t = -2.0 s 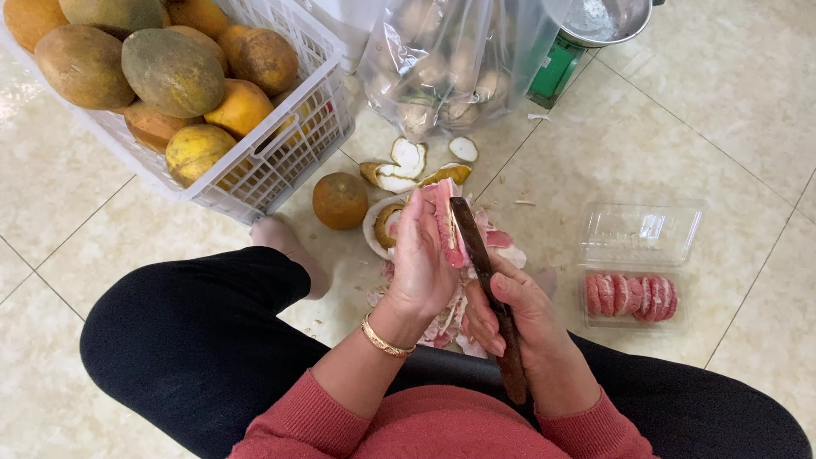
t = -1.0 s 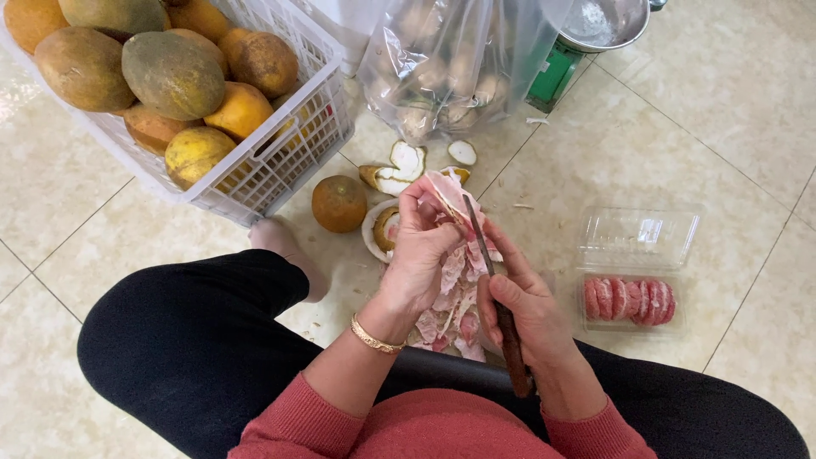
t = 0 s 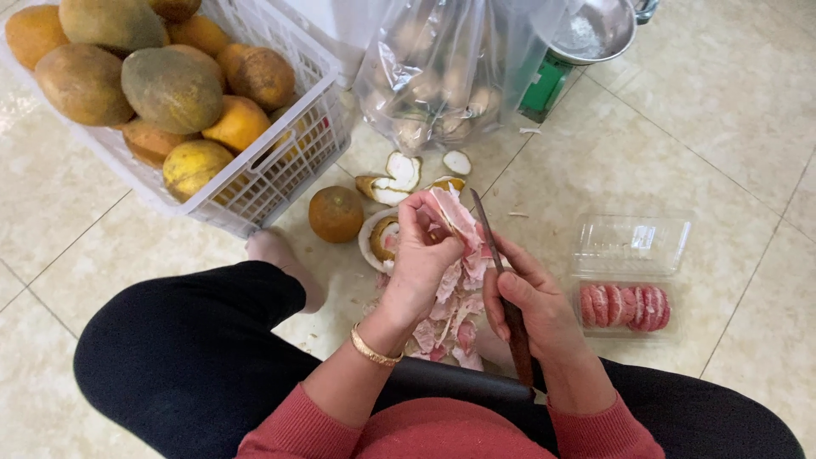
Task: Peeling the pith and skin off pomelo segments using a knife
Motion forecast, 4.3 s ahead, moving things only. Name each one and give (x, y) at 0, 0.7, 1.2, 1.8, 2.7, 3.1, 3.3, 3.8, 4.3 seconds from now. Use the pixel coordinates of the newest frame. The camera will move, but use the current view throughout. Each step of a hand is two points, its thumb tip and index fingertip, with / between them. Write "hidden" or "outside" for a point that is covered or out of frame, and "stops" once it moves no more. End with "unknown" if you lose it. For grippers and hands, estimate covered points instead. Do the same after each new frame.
knife with wooden handle: (505, 286) (518, 220) (527, 229) (529, 229) (507, 244) (499, 273) (489, 249) stops
pink pomelo segment: (455, 218) (471, 227) (481, 242) (490, 251) (470, 251) (457, 215) (453, 222) (446, 223) (439, 225)
pale pink pomelo membrane piece: hidden hidden hidden hidden (481, 261) (476, 212) (472, 213) (464, 223) (461, 227)
left hand: (466, 243)/(439, 196) (475, 259)/(468, 203) (475, 267)/(494, 212) (491, 242)/(496, 218) (456, 230)/(474, 217) (435, 218)/(448, 184) (441, 220)/(445, 187) (459, 224)/(441, 191) (439, 227)/(434, 206)
right hand: (507, 275)/(490, 227) (492, 239)/(546, 160) (502, 247)/(540, 162) (505, 249)/(542, 171) (493, 264)/(510, 192) (479, 248)/(514, 195) (466, 249)/(506, 196) (470, 262)/(503, 191) (467, 263)/(497, 195)

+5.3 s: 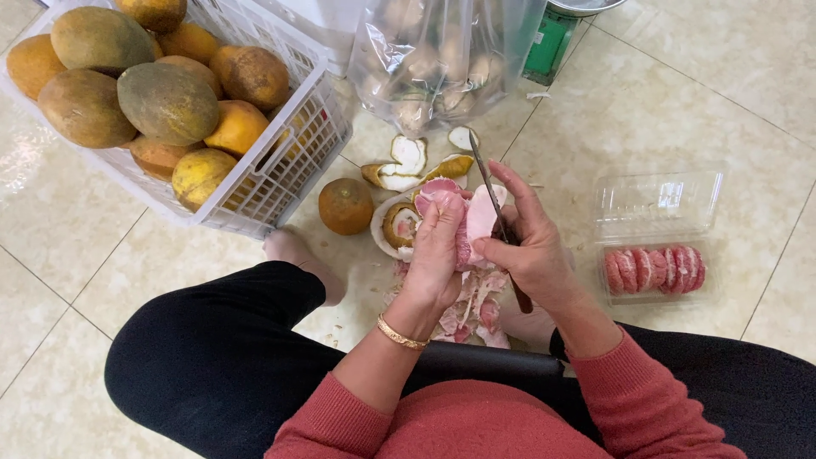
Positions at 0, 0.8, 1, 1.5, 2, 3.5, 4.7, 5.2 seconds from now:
knife with wooden handle: (500, 221) (573, 199) (525, 252) (529, 250) (481, 200) (488, 210) hidden hidden
pink pomelo segment: (462, 235) (409, 222) (418, 215) (432, 199) (442, 224) (441, 222) hidden hidden
pale pink pomelo membrane piece: (483, 217) (532, 206) (509, 222) hidden hidden hidden hidden hidden
left hand: (452, 195)/(457, 197) (398, 190)/(423, 178) (392, 181)/(427, 165) (416, 184)/(422, 159) (424, 193)/(432, 187) (423, 191)/(435, 185) unknown
right hand: (478, 252)/(504, 164) (541, 227)/(574, 136) (496, 270)/(515, 202) (508, 253)/(523, 196) (448, 220)/(487, 141) (457, 225)/(493, 158) unknown

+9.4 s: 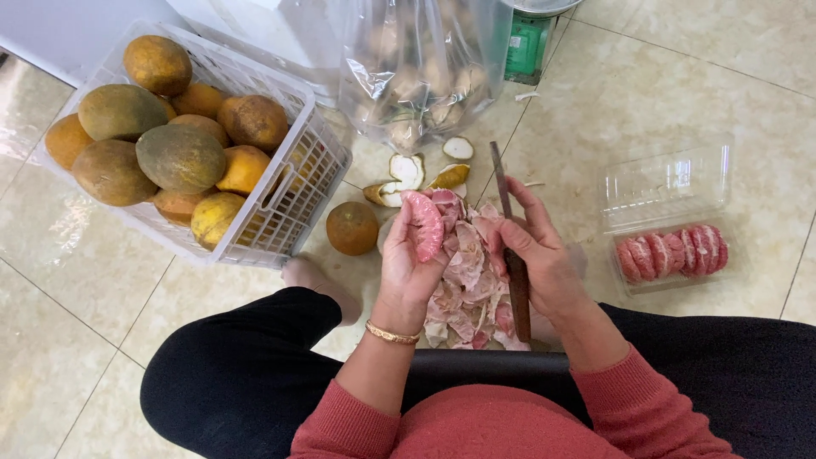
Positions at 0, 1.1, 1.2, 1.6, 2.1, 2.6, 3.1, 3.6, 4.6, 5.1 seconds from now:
knife with wooden handle: (511, 240) (449, 277) (449, 275) (457, 275) (467, 269) (461, 273) (473, 288) (465, 292) (479, 277) (462, 290)
left hand: (400, 201)/(426, 195) (371, 202)/(404, 212) (373, 203)/(405, 209) (379, 207)/(403, 203) (404, 207)/(429, 205) (416, 207)/(438, 201) (418, 201)/(438, 190) (390, 202)/(416, 195) (387, 201)/(413, 226) (388, 201)/(406, 215)
right hand: (505, 223)/(508, 179) (432, 293)/(428, 233) (436, 291)/(431, 235) (441, 291)/(438, 234) (442, 282)/(449, 231) (442, 291)/(446, 248) (471, 274)/(449, 249) (449, 308)/(455, 236) (469, 285)/(455, 225) (448, 315)/(434, 252)

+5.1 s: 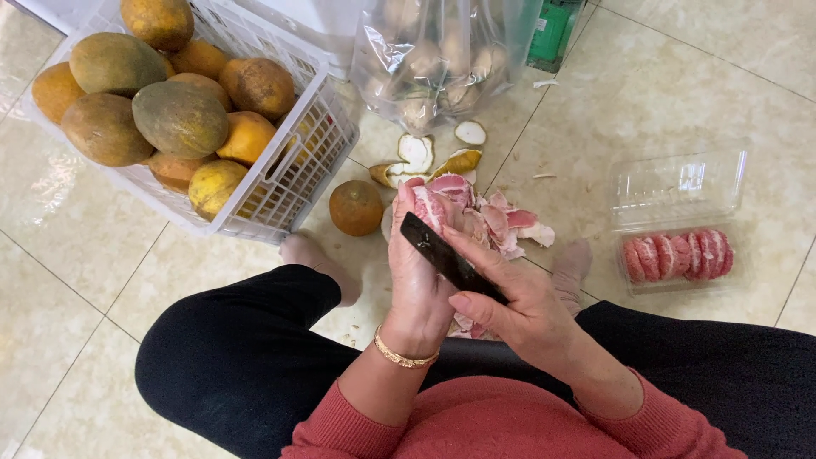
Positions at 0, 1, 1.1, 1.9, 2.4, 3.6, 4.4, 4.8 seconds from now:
knife with wooden handle: (474, 282) (475, 268) (506, 278) (473, 269) (503, 272) (518, 290) (488, 290) (492, 291)
pink pomelo segment: (430, 213) (444, 228) (449, 230) (437, 209) (452, 235) (448, 236) (445, 227) (446, 229)
left hand: (398, 180)/(417, 196) (415, 187)/(428, 177) (426, 187)/(443, 176) (425, 201)/(431, 186) (423, 190)/(433, 178) (427, 193)/(453, 166) (408, 203)/(440, 201) (407, 208)/(438, 205)
right hand: (458, 307)/(447, 239) (475, 286)/(466, 238) (505, 268)/(473, 234) (455, 294)/(456, 231) (504, 260)/(476, 219) (511, 307)/(497, 215) (472, 304)/(460, 223) (481, 304)/(462, 225)

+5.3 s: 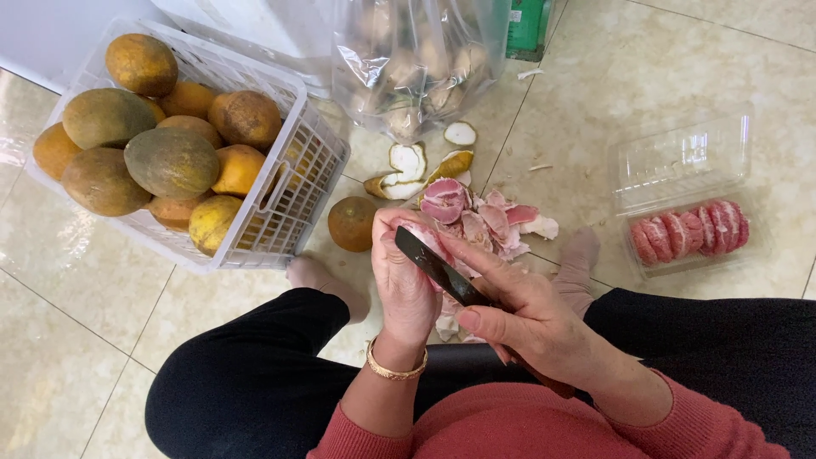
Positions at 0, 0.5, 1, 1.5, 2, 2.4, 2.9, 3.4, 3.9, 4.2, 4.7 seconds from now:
knife with wooden handle: (477, 303) (471, 291) (503, 292) (488, 295) (510, 311) (500, 306) (492, 305) (492, 301) (523, 309) (522, 310) (516, 300)
pink pomelo segment: (427, 247) (432, 241) (448, 261) (455, 263) (457, 269) (462, 271) (462, 272) (459, 273) (467, 280) (455, 267) (460, 272)
left hand: (385, 232)/(415, 225) (418, 235)/(433, 234) (417, 230)/(441, 236) (439, 243)/(457, 240) (432, 249)/(455, 245) (443, 252)/(460, 250) (447, 263)/(460, 251) (437, 260)/(458, 253) (430, 264)/(459, 256) (413, 246)/(456, 244) (431, 234)/(453, 245)
right hand: (465, 320)/(441, 241) (453, 316)/(450, 255) (497, 287)/(469, 237) (482, 321)/(460, 248) (512, 329)/(476, 242) (493, 331)/(468, 255) (489, 332)/(466, 262) (487, 329)/(467, 263) (522, 292)/(479, 256) (522, 292)/(474, 240) (506, 281)/(484, 229)

